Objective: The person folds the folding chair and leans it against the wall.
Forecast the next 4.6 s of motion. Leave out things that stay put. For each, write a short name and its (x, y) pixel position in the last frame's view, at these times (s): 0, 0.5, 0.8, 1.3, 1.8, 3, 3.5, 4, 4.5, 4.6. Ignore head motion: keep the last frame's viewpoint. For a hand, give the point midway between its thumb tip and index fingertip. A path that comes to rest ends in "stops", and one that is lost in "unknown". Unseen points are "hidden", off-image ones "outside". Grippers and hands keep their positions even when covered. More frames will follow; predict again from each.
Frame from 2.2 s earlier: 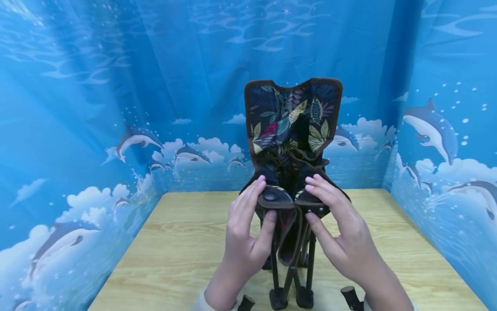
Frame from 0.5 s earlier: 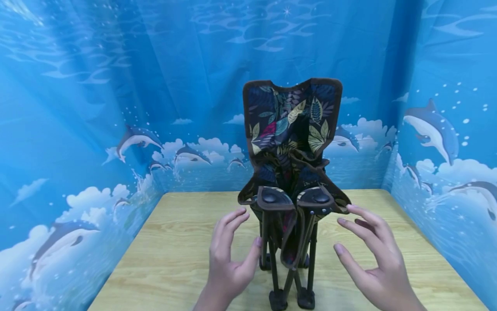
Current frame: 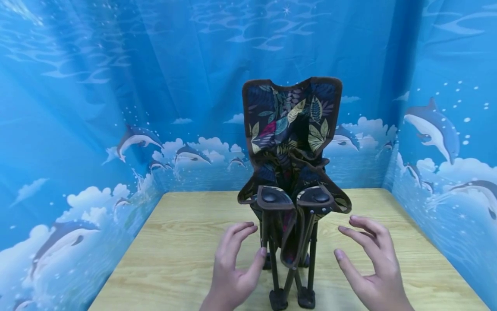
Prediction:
left hand: (261, 239) (270, 252) (272, 255) (273, 259) (274, 261) (278, 270) (282, 273) (285, 278) (286, 288) (286, 291)
right hand: (339, 240) (321, 250) (316, 253) (309, 256) (306, 260) (302, 275) (301, 285) (300, 294) (300, 299) (300, 301)

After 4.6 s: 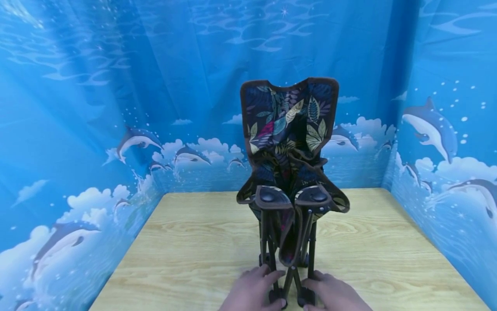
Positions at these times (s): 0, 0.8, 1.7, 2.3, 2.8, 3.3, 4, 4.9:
left hand: (285, 290) (282, 304) (279, 308) (278, 308) (278, 304) (279, 300) (279, 296) (279, 291)
right hand: (300, 300) (303, 304) (306, 306) (307, 307) (308, 304) (306, 300) (305, 296) (303, 290)

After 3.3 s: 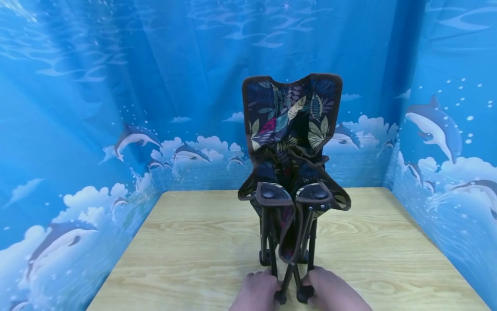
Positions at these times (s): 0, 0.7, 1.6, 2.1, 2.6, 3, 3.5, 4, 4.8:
leaf-patterned folding chair: (290, 180) (290, 178) (289, 175) (289, 174) (289, 173) (290, 171) stops
left hand: (279, 301) (279, 297) (279, 292) (278, 289) (277, 288) (278, 286) (276, 282) (276, 280) (277, 277)
right hand: (306, 301) (306, 297) (303, 291) (303, 288) (302, 284) (301, 280) (301, 280) (300, 277) (299, 274)

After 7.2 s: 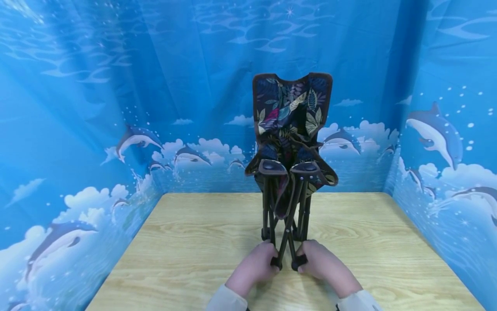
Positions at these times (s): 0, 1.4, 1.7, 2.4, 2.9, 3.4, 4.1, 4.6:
leaf-patterned folding chair: (289, 163) (289, 160) (289, 159) (288, 157) (289, 156) (289, 156) stops
left hand: (278, 269) (277, 261) (278, 259) (278, 256) (277, 254) (277, 252) (277, 250) (277, 247)
right hand: (297, 266) (295, 260) (295, 258) (295, 255) (295, 253) (295, 250) (294, 248) (294, 246)

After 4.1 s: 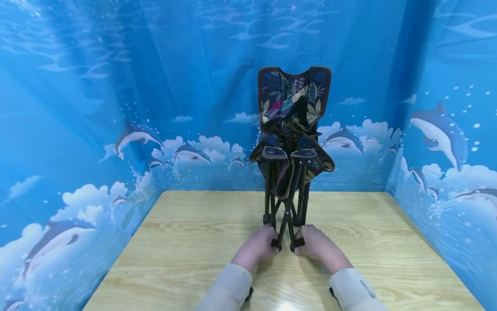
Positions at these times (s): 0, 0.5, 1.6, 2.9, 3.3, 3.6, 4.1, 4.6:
leaf-patterned folding chair: (290, 152) (289, 151) (288, 149) (288, 146) (288, 145) stops
left hand: (277, 249) (277, 246) (277, 242) (277, 237) (278, 236) (278, 234) (278, 231) (278, 229)
right hand: (295, 248) (294, 245) (295, 239) (293, 234) (293, 233) (293, 233) (293, 230) (293, 229)

